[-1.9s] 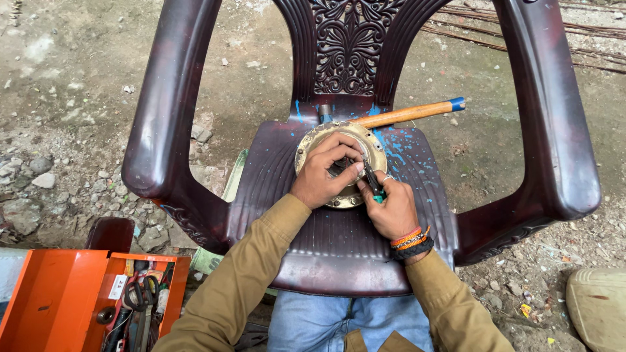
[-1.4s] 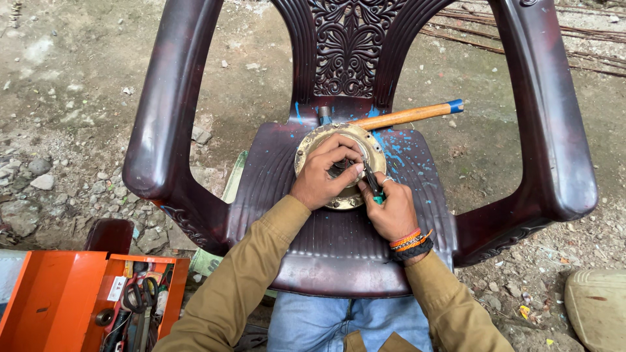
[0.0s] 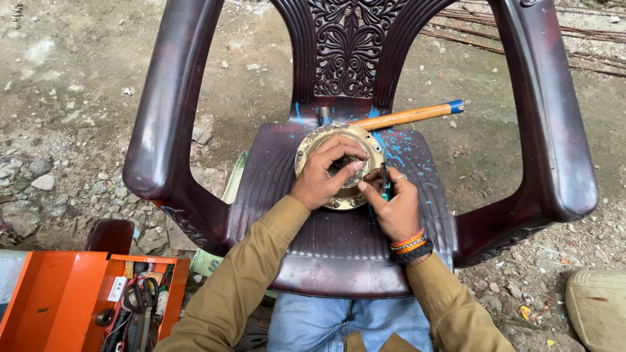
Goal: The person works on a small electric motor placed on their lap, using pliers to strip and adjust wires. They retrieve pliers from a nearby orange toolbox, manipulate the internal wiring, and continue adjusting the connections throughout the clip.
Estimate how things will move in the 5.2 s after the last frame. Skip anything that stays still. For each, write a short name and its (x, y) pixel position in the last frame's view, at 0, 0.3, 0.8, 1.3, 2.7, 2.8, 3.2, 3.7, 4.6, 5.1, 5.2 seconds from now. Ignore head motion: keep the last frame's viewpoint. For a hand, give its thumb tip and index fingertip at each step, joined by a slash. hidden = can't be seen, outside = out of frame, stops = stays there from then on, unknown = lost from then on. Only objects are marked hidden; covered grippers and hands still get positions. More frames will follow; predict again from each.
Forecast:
green-handled pliers: (385, 188) (384, 189) (396, 181) (395, 181) (378, 184) (376, 184) (373, 186) (370, 187) (374, 200) (365, 205) (364, 206)
right hand: (361, 184)/(369, 179) (359, 182)/(367, 174) (367, 170)/(373, 168) (373, 170)/(377, 164) (365, 185)/(374, 179) (364, 185)/(374, 178) (362, 184)/(374, 183) (364, 183)/(376, 186) (360, 188)/(363, 200) stops

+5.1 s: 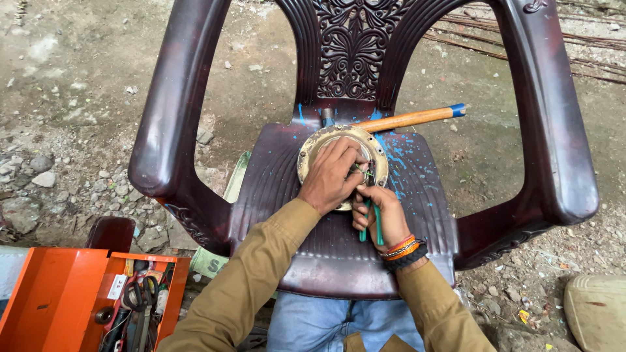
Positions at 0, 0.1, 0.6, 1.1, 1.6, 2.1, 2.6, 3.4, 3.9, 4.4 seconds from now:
round brass-colored fan motor: (342, 167) (343, 168) (339, 165) (343, 169) (342, 170) (340, 168) (328, 184) stops
green-handled pliers: (371, 202) (370, 203) (388, 203) (407, 190) (376, 215) stops
wooden-handled hammer: (394, 121) (394, 121) (394, 121) (394, 121) (394, 121) (394, 121) (394, 121) (396, 108) (390, 124) (390, 124)
left hand: (360, 174)/(359, 162) (360, 175)/(358, 161) (356, 170)/(355, 152) (351, 184)/(354, 174) (303, 177)/(294, 161) (300, 169)/(296, 153) (289, 165)/(288, 153) stops
right hand: (363, 186)/(363, 199) (363, 188)/(362, 200) (390, 182)/(384, 187) (383, 174)/(407, 156) (395, 157)/(396, 146) (376, 156)/(382, 152) (366, 179)/(374, 194) (357, 159)/(361, 127) (364, 148)/(367, 137) (376, 165)/(373, 158)

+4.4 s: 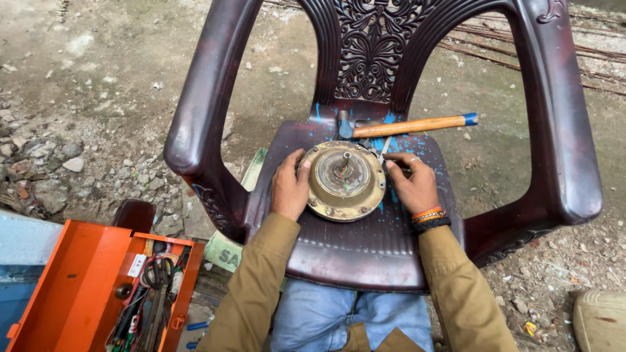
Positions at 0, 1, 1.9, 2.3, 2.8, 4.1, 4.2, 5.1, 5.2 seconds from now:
round brass-colored fan motor: (342, 180) (366, 126) stops
orange metal toolbox: (112, 288) (112, 288) (105, 278) (104, 268) (108, 314) (209, 215) stops
maroon fan blade: hidden hidden hidden hidden (81, 288) outside outside (307, 145) (355, 127)
left hand: (307, 162)/(300, 150) (219, 221)/(224, 204) (62, 228)/(49, 226) (45, 290)/(26, 287) (133, 350)/(110, 341) outside outside (369, 179)/(297, 123) (377, 152)/(327, 112)
right hand: (389, 164)/(387, 157) (384, 173)/(384, 164) (349, 186)/(353, 176) (174, 237)/(172, 230) (107, 243)/(101, 243) (23, 316)/(0, 318) (39, 317)/(13, 319) (410, 215)/(363, 158) (431, 189)/(390, 156)

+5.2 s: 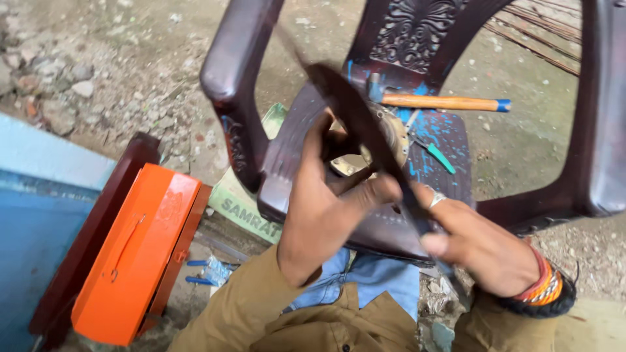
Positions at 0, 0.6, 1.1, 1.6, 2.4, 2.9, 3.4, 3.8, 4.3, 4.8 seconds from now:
maroon fan blade: (377, 147) (495, 127) (452, 64) (480, 112) (523, 186) (522, 187) (521, 175) stops
left hand: (392, 192)/(354, 119) (432, 90)/(432, 102) (379, 38)/(380, 46) (424, 112)/(422, 105) (469, 196)/(474, 193) (416, 198)/(426, 178) (415, 203)/(434, 175) (419, 198)/(432, 168) (421, 195)/(427, 165) (428, 194)/(427, 160)
right hand: (427, 243)/(398, 186) outside outside (446, 151)/(520, 84) (432, 184)/(433, 132) (430, 195)/(425, 144) (430, 189)/(424, 146) (429, 192)/(425, 145) (430, 181)/(432, 135) (432, 184)/(433, 146)

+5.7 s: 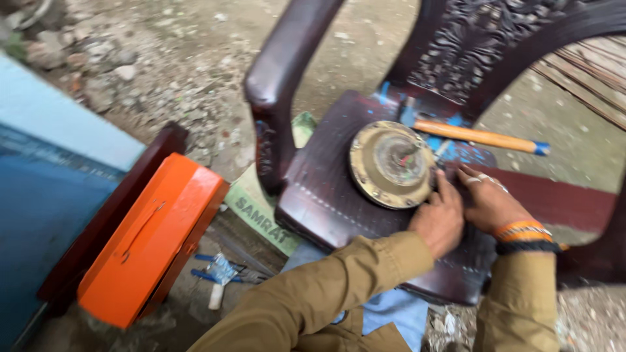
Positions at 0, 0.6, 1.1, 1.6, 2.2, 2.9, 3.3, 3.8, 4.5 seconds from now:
left hand: (451, 211)/(445, 180) (450, 216)/(447, 200) (444, 217)/(442, 186) (450, 219)/(444, 185) (449, 220)/(444, 191) (449, 229)/(441, 201) (448, 230)/(442, 205) (449, 230)/(442, 204) (457, 221)/(447, 186)
right hand: (458, 201)/(456, 166) (423, 144)/(436, 114) (441, 141)/(432, 129) (442, 152)/(435, 128) (423, 142)/(417, 133) (420, 141)/(425, 139) (419, 142)/(420, 133) (420, 142)/(432, 137) (437, 172)/(437, 163)

